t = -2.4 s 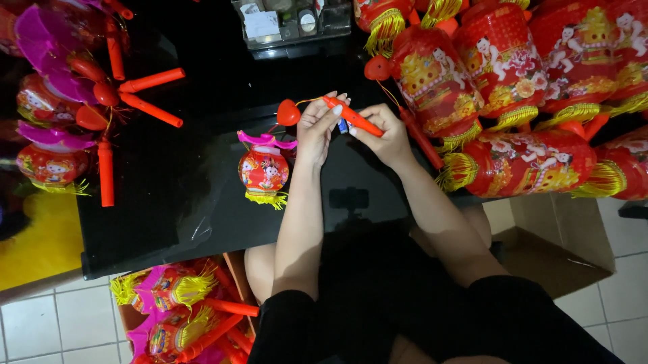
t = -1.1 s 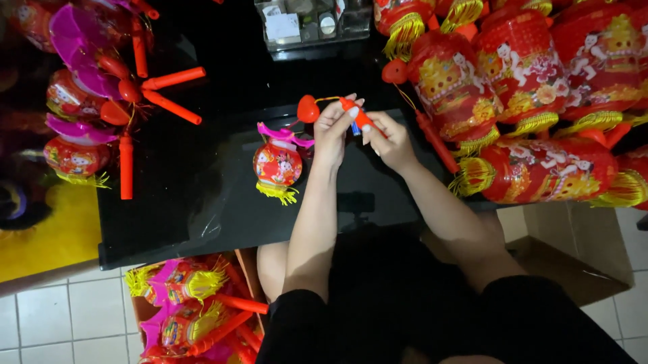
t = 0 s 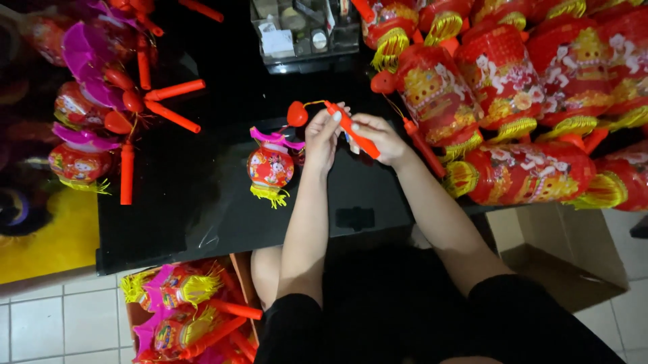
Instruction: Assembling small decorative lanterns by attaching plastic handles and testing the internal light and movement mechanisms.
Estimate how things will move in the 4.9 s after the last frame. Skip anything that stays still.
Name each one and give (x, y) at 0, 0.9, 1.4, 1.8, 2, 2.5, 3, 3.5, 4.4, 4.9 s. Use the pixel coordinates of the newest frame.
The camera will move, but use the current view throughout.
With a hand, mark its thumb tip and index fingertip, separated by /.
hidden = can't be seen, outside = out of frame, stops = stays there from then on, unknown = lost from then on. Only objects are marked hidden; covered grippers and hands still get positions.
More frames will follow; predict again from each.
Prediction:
small red lantern with pink roof and handle: (270, 167) (272, 164) (272, 163) (271, 160) (272, 163) (270, 163) (269, 161) (268, 161) (270, 157) (281, 147)
left hand: (339, 114)/(340, 107) (341, 112)/(344, 107) (341, 111)/(344, 105) (338, 111)/(341, 105) (338, 111)/(341, 105) (337, 111)/(343, 103) (338, 113)/(343, 103) (336, 112)/(341, 101) (344, 112)/(347, 105) (302, 136)/(256, 106)
right hand: (354, 126)/(346, 125) (355, 123)/(349, 126) (353, 125)/(347, 126) (350, 125)/(346, 124) (351, 124)/(346, 125) (355, 121)/(342, 125) (353, 119)/(342, 120) (351, 120)/(341, 120) (351, 117)/(341, 122) (355, 110)/(348, 132)

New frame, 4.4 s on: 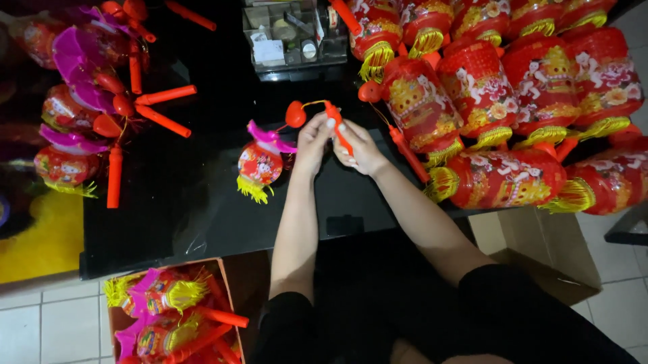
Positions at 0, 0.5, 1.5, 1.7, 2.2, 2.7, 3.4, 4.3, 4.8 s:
small red lantern with pink roof and handle: (260, 163) (272, 153) (321, 162) (321, 161) (321, 161) (323, 173) (346, 194) (340, 196) (340, 190)
left hand: (333, 120)/(336, 113) (292, 142)/(248, 113) (304, 164)/(315, 143) (305, 167)/(321, 145) (307, 166)/(324, 147) (329, 186)/(325, 167) (337, 207)/(350, 208) (331, 197)/(331, 184) (328, 195)/(326, 179)
right hand: (340, 125)/(330, 129) (343, 119)/(336, 139) (349, 131)/(348, 143) (352, 129)/(352, 144) (350, 126)/(349, 140) (346, 153)/(342, 154) (377, 205)/(367, 187) (378, 168)/(361, 174) (370, 175)/(360, 170)

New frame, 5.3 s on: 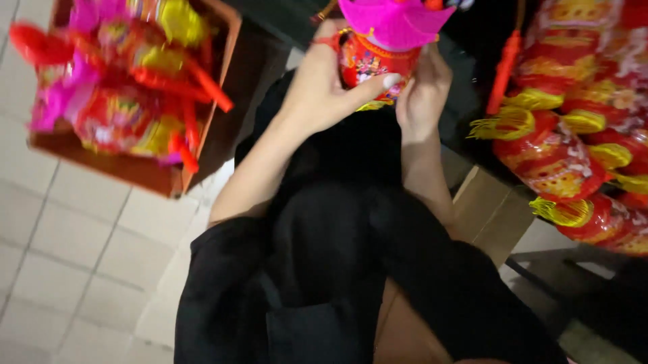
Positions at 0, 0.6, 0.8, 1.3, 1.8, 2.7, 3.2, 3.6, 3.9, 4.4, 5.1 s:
small red lantern with pink roof and handle: (378, 56) (136, 115) (170, 92) (158, 91) (151, 113) stops
small red lantern with pink roof and handle: hidden hidden hidden hidden hidden hidden hidden hidden outside outside (442, 21)
left hand: (393, 84)/(361, 28) (141, 99)/(122, 135) (159, 82)/(100, 100) (167, 63)/(132, 68) (309, 55)/(271, 35) outside outside unknown
right hand: (422, 43)/(409, 31) (174, 86)/(162, 74) (205, 97)/(187, 86) (204, 94)/(183, 64) (402, 4)/outside (409, 2)/outside outside outside outside outside (390, 65)/(409, 10)

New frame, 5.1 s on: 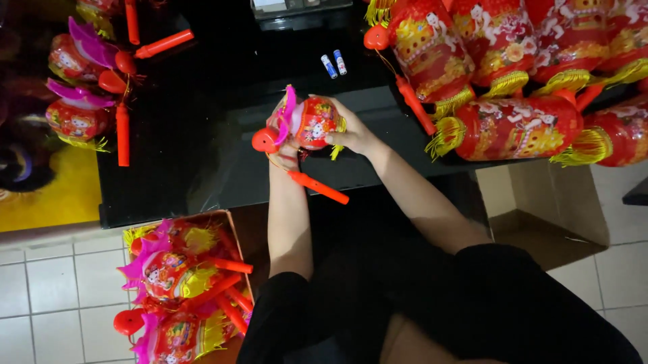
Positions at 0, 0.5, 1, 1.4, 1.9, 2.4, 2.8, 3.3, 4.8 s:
small red lantern with pink roof and handle: (313, 122) (323, 107) (312, 103) (301, 96) (298, 97) (324, 113) (332, 111) (333, 99) (331, 107)
left hand: (267, 98)/(278, 88) (272, 94)/(289, 90) (312, 118)/(297, 93) (328, 108)/(289, 91) (322, 101)/(287, 86) (305, 102)/(315, 87) (290, 97)/(304, 104) (352, 134)/(328, 94) (322, 156)/(330, 150)
right hand: (321, 143)/(313, 99) (349, 103)/(332, 114) (339, 94)/(329, 128) (327, 148)/(332, 103) (352, 97)/(344, 85) (338, 111)/(333, 83) (345, 109)/(332, 72) (345, 103)/(341, 66) (347, 109)/(340, 73)

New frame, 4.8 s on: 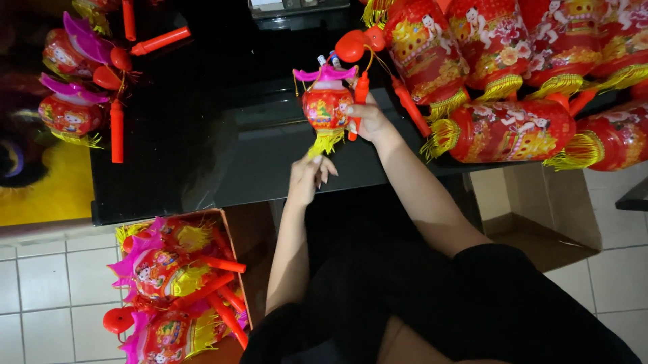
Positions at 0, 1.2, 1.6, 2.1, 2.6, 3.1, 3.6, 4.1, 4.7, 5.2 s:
small red lantern with pink roof and handle: (327, 107) (301, 112) (310, 113) (316, 113) (315, 113) (319, 113) (319, 111) (331, 117) (323, 110) (328, 107)
left hand: (317, 156)/(325, 150) (279, 111)/(301, 99) (293, 114)/(308, 97) (302, 118)/(305, 88) (302, 118)/(303, 87) (309, 118)/(306, 88) (307, 117)/(308, 88) (320, 130)/(326, 89) (302, 102)/(326, 58) (293, 83)/(318, 47)
right hand: (343, 109)/(337, 73) (363, 95)/(344, 78) (364, 88)/(348, 75) (364, 82)/(348, 79) (365, 81)/(347, 81) (348, 96)/(341, 83) (347, 91)/(338, 82) (342, 92)/(329, 71) (343, 69)/(335, 53) (387, 70)/(336, 58)

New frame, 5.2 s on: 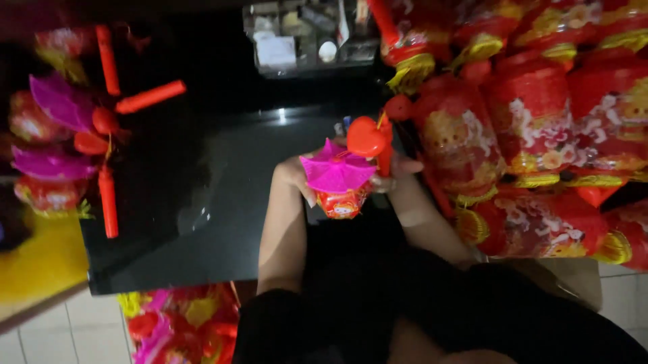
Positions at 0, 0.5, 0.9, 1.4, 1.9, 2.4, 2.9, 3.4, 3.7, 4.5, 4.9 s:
small red lantern with pink roof and handle: (340, 188) (318, 150) (321, 157) (325, 153) (311, 157) (337, 169) (337, 161) (340, 159) (354, 149) (326, 155) (311, 156)
left hand: (304, 164)/(330, 124) (303, 160)/(328, 129) (306, 158)/(326, 135) (310, 158)/(329, 130) (296, 151)/(293, 122) (325, 174)/(316, 146) (356, 193)/(335, 147) (353, 186)/(343, 164) (341, 175)/(339, 175) (323, 174)/(321, 142) (308, 168)/(307, 141)
right hand: (404, 153)/(349, 133) (383, 97)/(345, 94) (383, 124)/(363, 115) (376, 120)/(357, 123) (386, 135)/(364, 134) (352, 185)/(346, 146) (349, 186)/(354, 136) (348, 190)/(347, 148) (357, 182)/(351, 151) (388, 141)/(366, 135) (387, 144)/(362, 141)

